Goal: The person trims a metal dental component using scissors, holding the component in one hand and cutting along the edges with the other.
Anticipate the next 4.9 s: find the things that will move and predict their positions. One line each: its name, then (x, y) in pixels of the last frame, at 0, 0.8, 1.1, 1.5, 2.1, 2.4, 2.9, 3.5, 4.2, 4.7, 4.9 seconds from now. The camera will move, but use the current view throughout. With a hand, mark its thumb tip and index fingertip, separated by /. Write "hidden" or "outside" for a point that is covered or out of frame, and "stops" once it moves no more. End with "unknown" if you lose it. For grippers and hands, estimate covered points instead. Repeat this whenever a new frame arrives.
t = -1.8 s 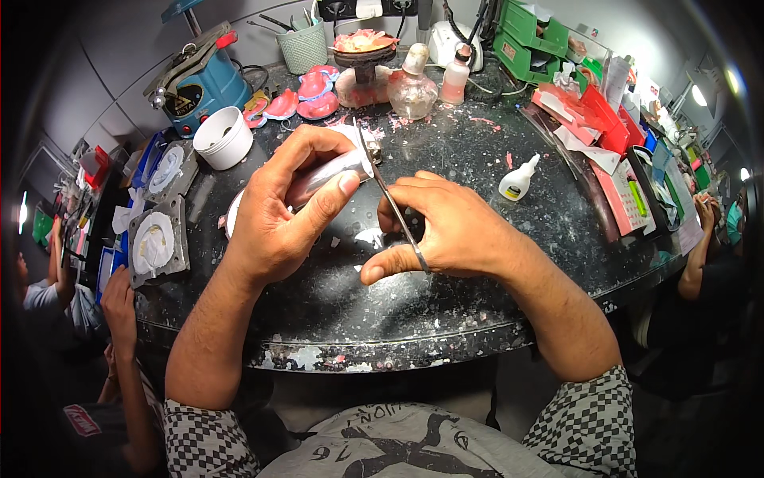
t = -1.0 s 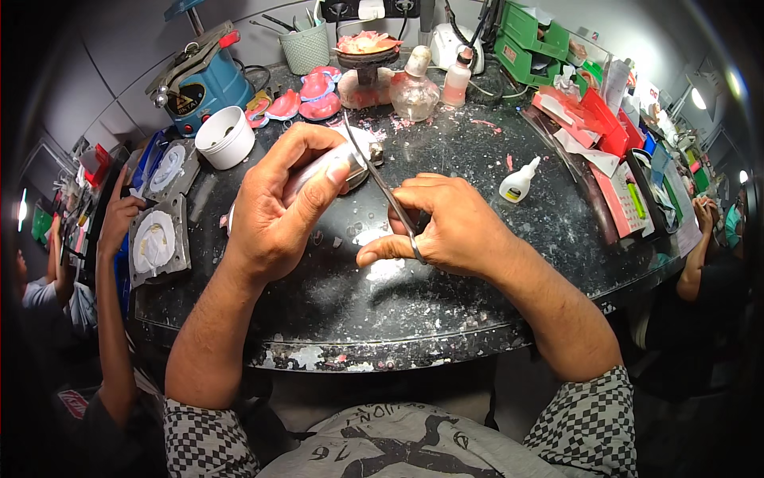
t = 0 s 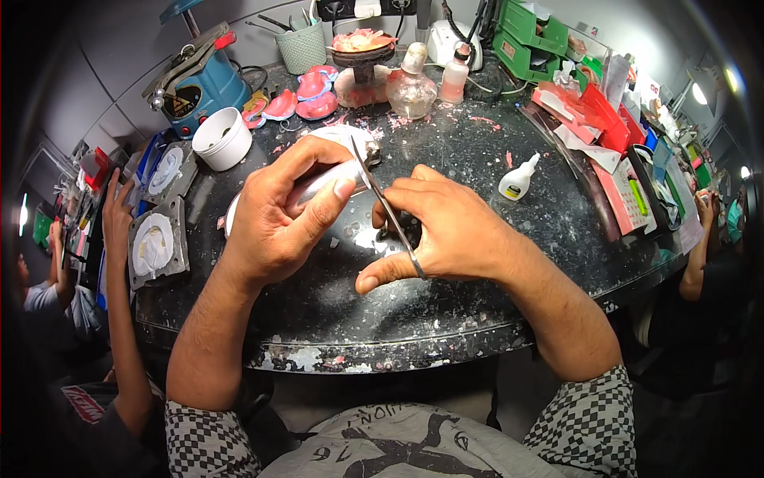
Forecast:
silver metal cartridge tube: (325, 185) (318, 178) (331, 183) (325, 187) (334, 188) (331, 184) (332, 191) (333, 194) (316, 198) (327, 198) (324, 198)
steel scissors: (384, 203) (377, 189) (387, 185) (384, 205) (380, 204) (374, 196) (381, 206) (379, 205) (385, 188) (380, 209) (374, 205)
left hand: (347, 186)/(344, 169) (343, 179)/(343, 168) (327, 165)/(346, 170) (345, 186)/(350, 176) (340, 182)/(350, 176) (331, 171)/(346, 169) (329, 174)/(346, 181) (333, 177)/(351, 181) (314, 163)/(338, 190) (327, 167)/(347, 194) (323, 167)/(344, 192)
right hand: (365, 299)/(394, 223) (362, 284)/(403, 237) (364, 287)/(396, 235) (366, 304)/(393, 225) (366, 309)/(400, 237) (364, 294)/(403, 239) (369, 310)/(393, 239) (368, 307)/(404, 239) (363, 289)/(401, 229) (364, 306)/(395, 236) (362, 302)/(399, 242)

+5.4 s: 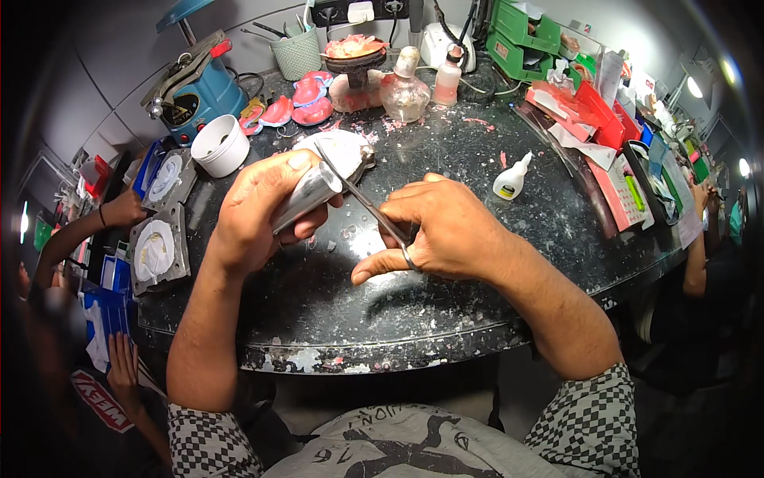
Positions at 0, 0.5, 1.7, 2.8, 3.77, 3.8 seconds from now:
silver metal cartridge tube: (304, 198) (305, 173) (318, 179) stops
steel scissors: (366, 203) (376, 190) (376, 189) (378, 188) (378, 195) (378, 195)
left hand: (294, 155)/(334, 188) (332, 174)/(330, 154) (346, 192)/(339, 156) (345, 188)/(341, 159) (345, 189)/(345, 164) (344, 187)/(345, 165)
right hand: (360, 287)/(408, 242) (353, 283)/(381, 223) (357, 282)/(392, 229) (363, 277)/(403, 231) (363, 292)/(407, 236) (363, 289)/(408, 236)

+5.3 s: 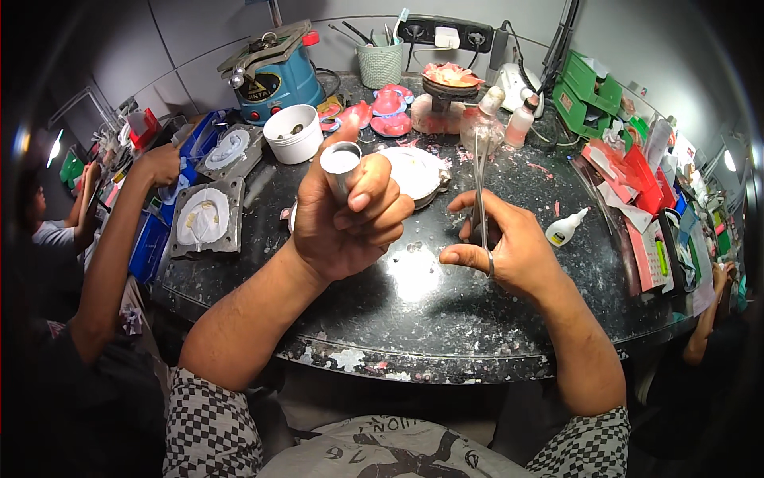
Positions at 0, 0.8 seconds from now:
silver metal cartridge tube: (340, 171) (365, 149)
left hand: (342, 119)/(345, 202) (331, 114)/(388, 128)
right hand: (438, 264)/(465, 221) (447, 242)/(475, 220)

